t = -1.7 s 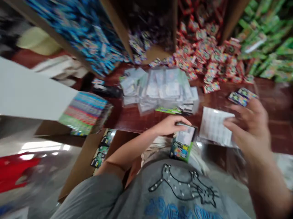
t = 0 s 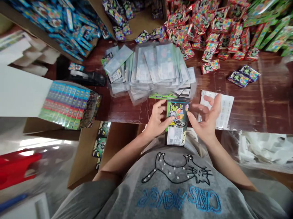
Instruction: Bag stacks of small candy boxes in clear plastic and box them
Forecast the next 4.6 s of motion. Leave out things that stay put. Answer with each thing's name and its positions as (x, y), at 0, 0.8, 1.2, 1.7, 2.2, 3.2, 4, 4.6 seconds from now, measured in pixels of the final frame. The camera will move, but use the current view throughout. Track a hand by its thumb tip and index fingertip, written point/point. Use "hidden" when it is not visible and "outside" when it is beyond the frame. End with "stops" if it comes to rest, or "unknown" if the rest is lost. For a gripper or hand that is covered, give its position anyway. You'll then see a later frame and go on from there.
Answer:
green-black candy pack in clear plastic: (177, 123) (178, 129) (175, 129) (176, 129) (176, 131) (180, 131) (113, 114) (113, 111)
green-black candy pack in clear plastic: hidden hidden hidden hidden hidden hidden (163, 63) (149, 76)
left hand: (175, 119)/(167, 104) (176, 127)/(175, 107) (170, 115)/(171, 111) (171, 113)/(171, 111) (174, 115)/(174, 113) (178, 115)/(179, 114) (108, 99)/(106, 95) (152, 74)/(155, 72)
right hand: (187, 115)/(216, 94) (184, 119)/(204, 93) (184, 118)/(198, 100) (184, 118)/(201, 96) (184, 117)/(204, 91) (184, 115)/(182, 91) (149, 90)/(151, 74) (183, 95)/(187, 85)

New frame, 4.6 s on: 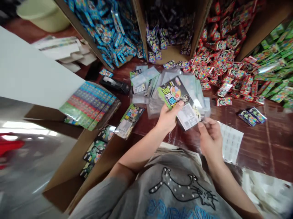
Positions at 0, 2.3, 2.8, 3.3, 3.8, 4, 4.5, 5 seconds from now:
green-black candy pack in clear plastic: (179, 102) (182, 130) (182, 130) (182, 130) (180, 136) (182, 135) (173, 133) (172, 132)
small blue candy box: hidden (159, 77) (214, 134) (210, 140) (205, 139) (212, 134) (193, 138) (188, 135)
small purple candy box: (248, 117) hidden (218, 144) (212, 144) (210, 143) (217, 143) (199, 142) (194, 139)
left hand: (183, 102)/(183, 100) (161, 77)/(156, 64) (218, 148)/(208, 131) (202, 141)/(219, 132) (177, 148)/(197, 137) (173, 140)/(187, 130) (170, 142)/(176, 125) (168, 141)/(175, 124)

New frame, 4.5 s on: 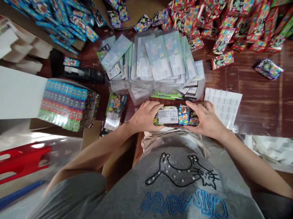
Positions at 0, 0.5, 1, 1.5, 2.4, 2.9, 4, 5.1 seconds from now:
green-black candy pack in clear plastic: (160, 116) (159, 114) (161, 114) (163, 110) (172, 107) (172, 107) (166, 110) (156, 114)
small purple candy box: (194, 117) (187, 115) (188, 117) (182, 110) (184, 111) hidden hidden hidden
small red candy box: hidden hidden hidden hidden hidden (200, 103) (193, 113) (180, 113)
small green candy box: hidden hidden hidden hidden hidden hidden (205, 114) (190, 114)
left hand: (161, 124)/(163, 105) (159, 124)/(163, 105) (160, 124)/(164, 104) (162, 122)/(163, 102) (224, 47)/(226, 53) (203, 101)/(208, 95) (170, 123)/(172, 96) (163, 126)/(162, 104)
right hand: (184, 125)/(185, 103) (182, 125)/(180, 100) (189, 124)/(183, 110) (181, 122)/(179, 107) outside unknown

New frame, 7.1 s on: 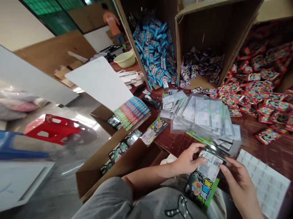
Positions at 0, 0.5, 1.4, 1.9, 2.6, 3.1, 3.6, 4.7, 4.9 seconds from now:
green-black candy pack in clear plastic: (204, 178) (205, 179) (225, 186) (227, 185) (220, 185) (211, 145) (207, 171) (208, 182) (208, 181)
left hand: (208, 164)/(207, 147) (208, 157)/(207, 153) (239, 173)/(236, 172) (243, 174)/(241, 173) (230, 172)/(230, 169) (193, 140)/(188, 126) (206, 162)/(204, 145) (210, 164)/(208, 162) (209, 166)/(207, 162)
right hand: (222, 167)/(225, 158) (221, 169)/(219, 161) (264, 160)/(256, 152) (277, 178)/(268, 169) (238, 176)/(242, 161) (235, 171)/(257, 161) (219, 169)/(253, 161) (224, 168)/(239, 150) (229, 172)/(230, 159)

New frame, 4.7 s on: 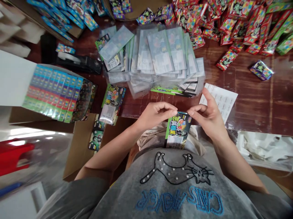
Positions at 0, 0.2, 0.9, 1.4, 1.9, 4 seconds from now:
green-black candy pack in clear plastic: (112, 104) (112, 104) (112, 104) (111, 114) (108, 110) (25, 46)
green-black candy pack in clear plastic: (178, 130) (178, 129) (159, 124) (102, 111) (99, 108) outside
candy display box with white-lined lid: (57, 94) (57, 94) (57, 94) (57, 94) (57, 94) (104, 107)
left hand: (177, 113)/(176, 112) (177, 115)/(175, 113) (147, 115)/(146, 108) (93, 118)/(96, 117) (76, 124)/(86, 119) (86, 82)/(87, 85)
right hand: (190, 111)/(201, 87) (194, 113)/(194, 100) (162, 103)/(160, 101) (111, 103)/(99, 96) (118, 99)/(109, 99) (57, 72)/(36, 53)

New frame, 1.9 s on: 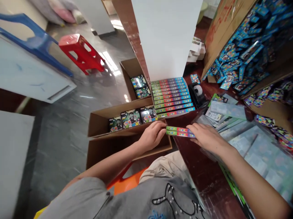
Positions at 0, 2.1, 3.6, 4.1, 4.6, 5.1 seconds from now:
green-black candy pack in clear plastic: (179, 134) (216, 97) (179, 105) (178, 109) (177, 107) (180, 109)
green-black candy pack in clear plastic: (179, 129) (228, 82) (179, 100) (179, 103) (177, 103) (181, 105)
candy display box with white-lined lid: (172, 97) (179, 128) stops
left hand: (166, 129)/(167, 125) (194, 112)/(187, 108) (164, 99)/(164, 96) (167, 92)/(171, 97) unknown
right hand: (193, 137)/(188, 129) (210, 116)/(214, 101) (193, 108)/(187, 94) (195, 113)/(190, 106) (185, 112)/(182, 105) (180, 118)/(188, 106)

